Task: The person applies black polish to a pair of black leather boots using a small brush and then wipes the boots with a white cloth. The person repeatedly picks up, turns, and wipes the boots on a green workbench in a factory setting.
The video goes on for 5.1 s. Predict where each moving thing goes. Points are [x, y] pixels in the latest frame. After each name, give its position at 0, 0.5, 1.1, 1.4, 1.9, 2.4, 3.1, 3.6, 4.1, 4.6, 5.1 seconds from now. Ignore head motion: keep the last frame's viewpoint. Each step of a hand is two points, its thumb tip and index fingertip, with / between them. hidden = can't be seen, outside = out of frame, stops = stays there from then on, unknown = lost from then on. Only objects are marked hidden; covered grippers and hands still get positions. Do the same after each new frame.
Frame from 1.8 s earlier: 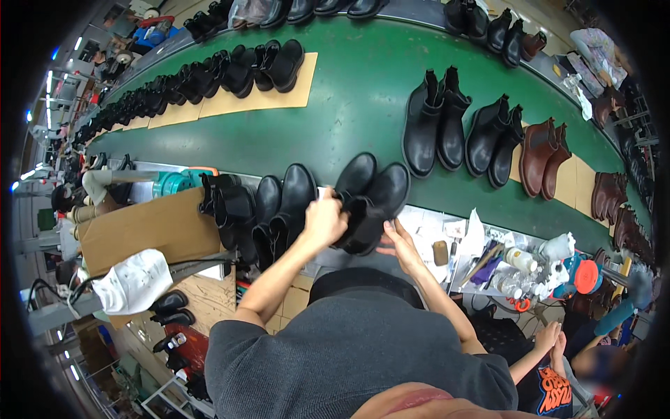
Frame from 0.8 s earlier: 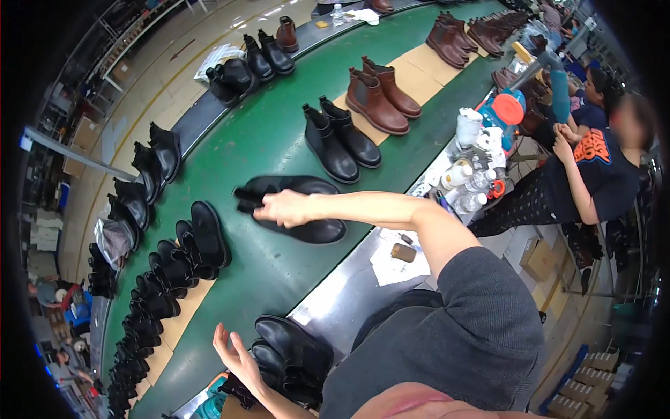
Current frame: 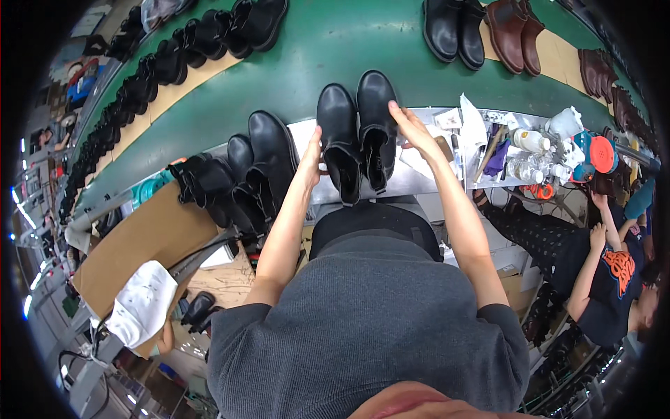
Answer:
black leather ankle boot: [339, 141] [375, 136] [340, 93] [332, 108] [344, 111] [340, 135] [359, 114] [354, 121] [337, 67] [337, 70] [334, 77]
black leather ankle boot: [377, 128] [391, 95] [368, 130] [381, 124] [413, 110] [426, 131] [423, 106] [422, 109] [386, 65] stops
left hand: [317, 126]/[322, 138] [290, 124]/[332, 127] [329, 133]/[368, 137] [328, 128]/[366, 125] [313, 114]/[350, 120] [326, 119]/[366, 126] [340, 147]/[327, 94] [341, 152]/[317, 82] [304, 93]/[338, 85] [306, 98]/[339, 93] [308, 102]/[337, 95]
right hand: [390, 107]/[405, 112] [413, 117]/[398, 121] [435, 107]/[411, 105] [429, 107]/[412, 113] [436, 95]/[404, 107] [442, 118]/[411, 121] [436, 92]/[453, 78] [426, 92]/[458, 68] [423, 86]/[408, 80] [421, 89]/[410, 87] [422, 90]/[412, 89]

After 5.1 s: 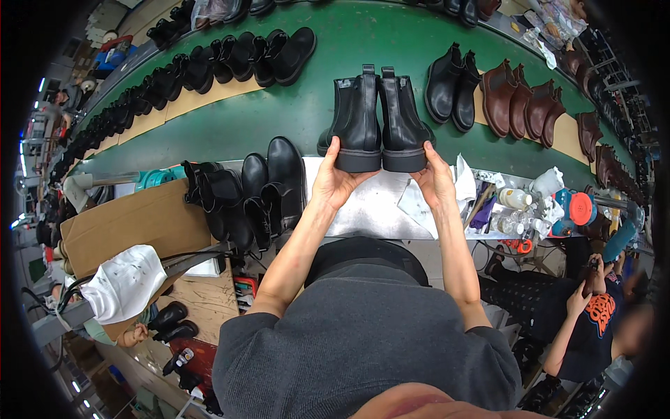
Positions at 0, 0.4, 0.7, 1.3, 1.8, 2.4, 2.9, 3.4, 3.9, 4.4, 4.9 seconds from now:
black leather ankle boot: [355, 123] [352, 122] [350, 119] [341, 114] [345, 111] [366, 105] [417, 109] [466, 154] [552, 194] [633, 275] hidden
black leather ankle boot: [402, 123] [398, 121] [401, 118] [413, 117] [416, 116] [439, 122] [467, 137] [512, 189] [584, 170] [653, 246] hidden
left hand: [336, 136]/[357, 138] [330, 136]/[352, 138] [330, 134]/[351, 135] [334, 135]/[322, 132] [337, 133]/[328, 128] [355, 126]/[343, 120] [383, 116]/[413, 128] [444, 146]/[485, 149] [544, 194]/[560, 180] [588, 296]/[614, 231] [520, 195]/[513, 167]
right hand: [428, 144]/[419, 143] [425, 142]/[417, 142] [426, 141]/[418, 140] [429, 140]/[433, 134] [430, 142]/[449, 150] [448, 152]/[468, 163] [476, 173]/[479, 174] [526, 236]/[520, 192] [557, 317]/[620, 282] unknown

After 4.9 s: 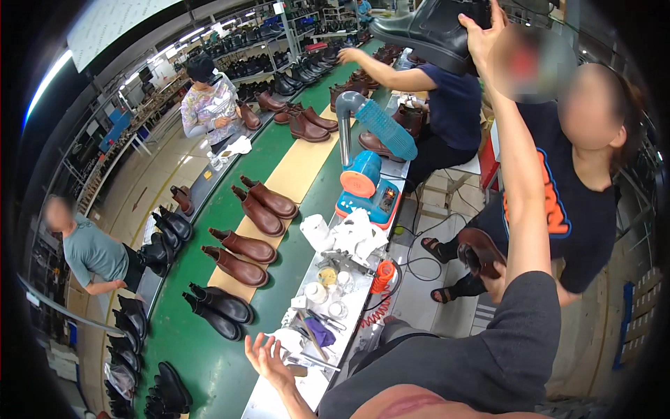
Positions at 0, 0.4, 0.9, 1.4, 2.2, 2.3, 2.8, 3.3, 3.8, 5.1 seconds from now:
black leather ankle boot: [440, 31] [446, 81] [447, 104] [445, 85] hidden hidden hidden hidden hidden hidden
black leather ankle boot: [223, 303] [223, 303] [223, 303] [223, 303] [223, 303] [223, 303] [223, 303] [198, 375] outside [225, 406]
black leather ankle boot: [211, 316] [211, 316] [211, 316] [211, 316] [211, 316] [211, 316] [211, 316] [217, 390] [268, 404] [247, 414]
left hand: [261, 350]/[246, 336] [271, 352]/[263, 343] [273, 341]/[269, 336] [272, 336]/[266, 335] [271, 366]/[268, 359] [261, 386]/[259, 379] outside outside outside outside/[251, 407]
right hand: [466, 20]/outside [457, 58]/[475, 45] [458, 91]/[473, 86] [455, 73]/[469, 73] [401, 83]/[403, 58] [348, 154]/[336, 129] [202, 319]/[199, 292] [217, 371]/[213, 374] [265, 398]/[277, 387] [234, 388]/[244, 390]

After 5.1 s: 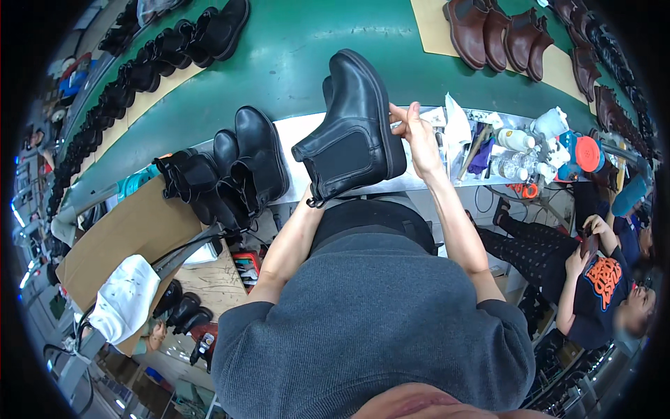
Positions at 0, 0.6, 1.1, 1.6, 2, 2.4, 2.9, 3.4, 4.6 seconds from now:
black leather ankle boot: [330, 94] [340, 112] [336, 133] [340, 107] [309, 74] [309, 75] [309, 68] [296, 61] [304, 112]
black leather ankle boot: [353, 131] [391, 108] [416, 116] [403, 94] [356, 71] [353, 65] [359, 60] [371, 66] [358, 136]
left hand: [323, 127]/[361, 127] [314, 115]/[329, 108] [342, 124]/[362, 115] [329, 123]/[302, 85] [282, 96]/[316, 87] [281, 95]/[310, 90] [283, 88]/[312, 80] [273, 84]/[294, 84] [274, 129]/[305, 126]
right hand: [416, 103]/[389, 107] [412, 107]/[406, 99] [434, 108]/[401, 116] [410, 82]/[427, 67] [389, 78]/[371, 75] [387, 73]/[376, 75] [392, 74]/[381, 74] [400, 81]/[390, 83] [461, 139]/[464, 135]

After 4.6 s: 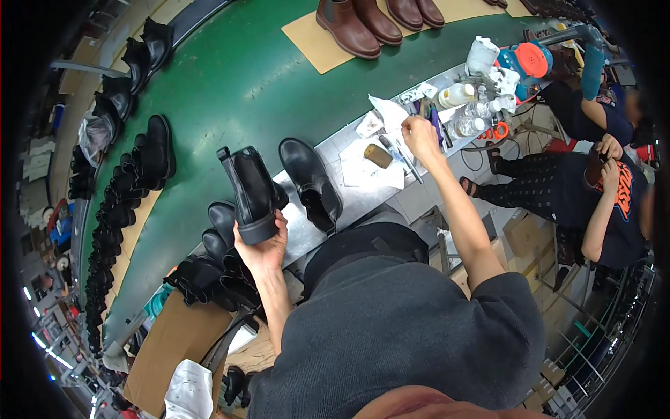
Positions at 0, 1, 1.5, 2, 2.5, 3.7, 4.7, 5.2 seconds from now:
black leather ankle boot: [252, 194] [266, 182] [261, 184] [266, 176] [270, 172] [260, 176] [271, 164] [301, 172]
white cloth: [372, 166] [372, 166] [372, 166] [366, 133] [391, 160] [481, 145] [475, 131] [344, 185]
left hand: [238, 219]/[261, 203] [244, 208]/[265, 196] [242, 210]/[262, 198] [243, 202]/[263, 192] [248, 195]/[265, 186] [243, 201]/[267, 189] [240, 179]/[260, 165] [274, 155]/[270, 146]
right hand: [404, 129]/[405, 124] [425, 126]/[420, 117] [377, 171]/[375, 165] [370, 152]/[373, 142] [396, 156]/[397, 160] [492, 128]/[482, 126] [477, 116]/[473, 109] [330, 187]/[312, 167]

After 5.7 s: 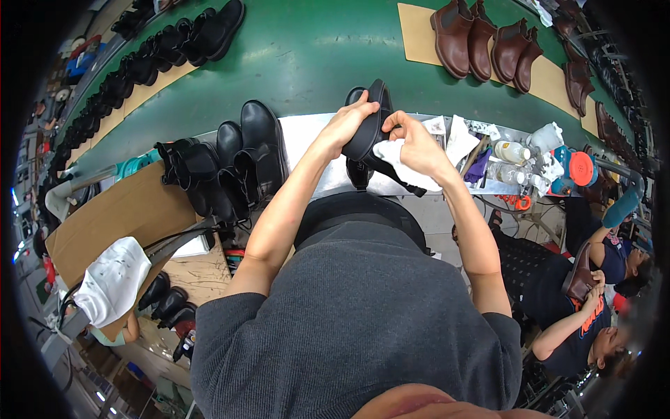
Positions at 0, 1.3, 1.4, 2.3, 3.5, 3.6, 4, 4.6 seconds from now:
black leather ankle boot: [372, 131] [380, 131] [382, 130] [384, 130] [385, 132] [385, 132] [385, 133] [375, 130]
left hand: [377, 105]/[363, 95] [392, 105]/[379, 99] [392, 105]/[379, 101] [395, 106]/[382, 99] [396, 110]/[383, 100] [397, 110]/[384, 100] [398, 111]/[384, 101] [387, 109]/[376, 99]
right hand: [381, 146]/[387, 129] [386, 151]/[395, 135] [386, 149]/[396, 134] [389, 150]/[398, 140] [391, 151]/[398, 147] [392, 153]/[399, 149] [393, 150]/[400, 148] [390, 154]/[387, 148]

